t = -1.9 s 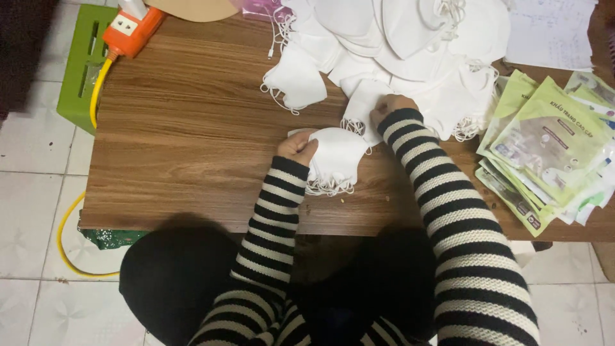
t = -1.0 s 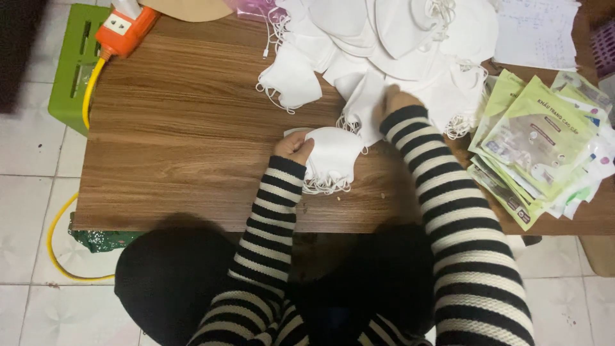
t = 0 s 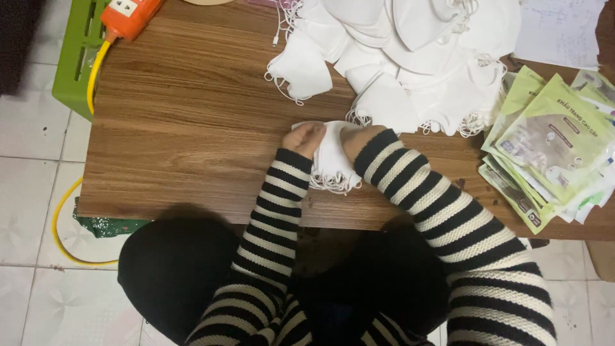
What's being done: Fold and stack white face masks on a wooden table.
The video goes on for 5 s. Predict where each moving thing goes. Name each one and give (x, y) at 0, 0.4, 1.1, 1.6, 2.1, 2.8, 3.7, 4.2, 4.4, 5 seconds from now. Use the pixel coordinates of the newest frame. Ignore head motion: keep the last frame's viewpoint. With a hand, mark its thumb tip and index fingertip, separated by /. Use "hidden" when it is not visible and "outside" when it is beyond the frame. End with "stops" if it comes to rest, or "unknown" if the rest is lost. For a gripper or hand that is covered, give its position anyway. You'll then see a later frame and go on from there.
stack of white face masks: (333, 159) (334, 159) (340, 154) stops
white face mask: (333, 151) (334, 149) (342, 148) (344, 150) (347, 152) (347, 153) hidden hidden hidden hidden
white face mask: (384, 103) (384, 103) (384, 103) (384, 103) (384, 103) (384, 105) (355, 150) (352, 140) (352, 137) (348, 144)
left hand: (323, 126)/(323, 121) (324, 134)/(320, 123) (321, 136)/(319, 122) (322, 138)/(332, 132) (323, 138)/(331, 131) (327, 136)/(331, 129) (330, 128)/(332, 126) (319, 122)/(327, 115) stops
right hand: (356, 154)/(359, 146) (344, 152)/(349, 148) (419, 254)/(363, 253) (395, 112)/(398, 82) (384, 119)/(405, 82) (393, 105)/(401, 96) (358, 122)/(361, 118) (391, 121)/(408, 92) (393, 120)/(409, 90) (408, 90)/(412, 85)

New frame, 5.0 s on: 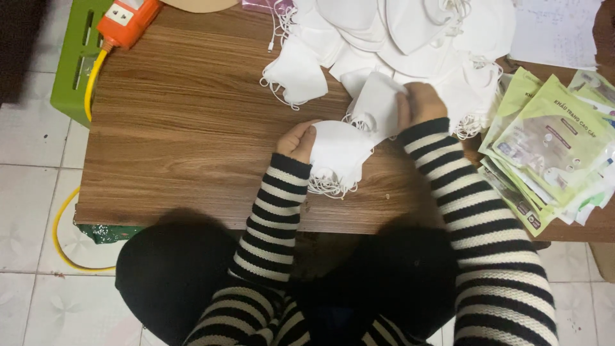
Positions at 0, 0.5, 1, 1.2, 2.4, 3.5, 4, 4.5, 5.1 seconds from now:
white face mask: (378, 106) (348, 147) (342, 150) (342, 146) (341, 150) (341, 150) hidden hidden hidden
white face mask: hidden (379, 98) (379, 98) (379, 98) (375, 110) (385, 102) (346, 147) stops
right hand: (400, 93)/(405, 88) (359, 132)/(359, 129) (346, 135)/(349, 132) (370, 116)/(374, 108) (398, 105)/(399, 96) (414, 82)/(411, 77) (350, 120)/(350, 114) (339, 136)/(343, 128) (376, 118)/(388, 100)

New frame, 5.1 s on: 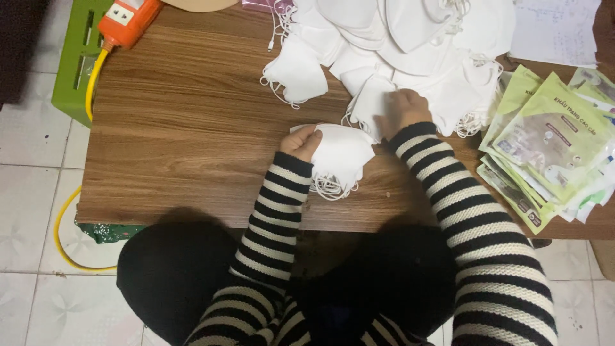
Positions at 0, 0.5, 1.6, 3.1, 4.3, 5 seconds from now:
white face mask: (372, 104) (372, 104) (343, 146) (344, 150) hidden hidden
white face mask: hidden hidden (377, 95) (373, 105) (344, 149) (345, 151)
right hand: (376, 118)/(388, 100) (387, 119)/(399, 90) (355, 127)/(358, 123) (396, 102)/(400, 93) (352, 129)/(355, 127) (385, 120)/(399, 90)

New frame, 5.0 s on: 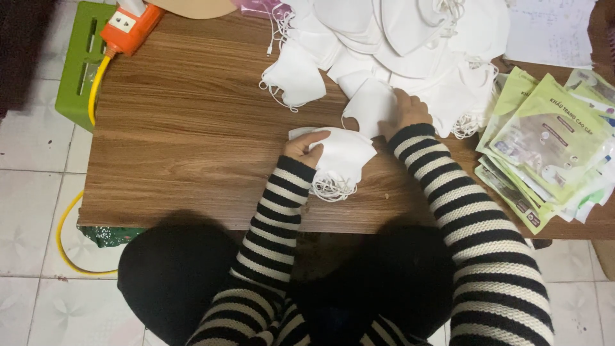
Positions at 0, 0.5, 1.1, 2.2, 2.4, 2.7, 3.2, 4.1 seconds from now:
white face mask: (370, 105) (365, 111) (343, 157) (332, 140) (334, 144) (336, 151) (338, 161) (338, 149)
white face mask: hidden (338, 103) (338, 103) (358, 83) (340, 100) (335, 129) (330, 120) (373, 104)
left hand: (321, 144)/(327, 132) (324, 137)/(329, 135) (324, 136)/(328, 134) (302, 123)/(306, 120) (308, 125)/(312, 120) (309, 123)/(315, 117) (323, 129)/(329, 122) (312, 129)/(322, 127)
right hand: (383, 122)/(397, 93) (386, 99)/(390, 94) (348, 136)/(350, 133) (390, 90)/(391, 92) (377, 109)/(380, 106) (354, 121)/(360, 113) (339, 138)/(340, 126) (373, 104)/(381, 90)

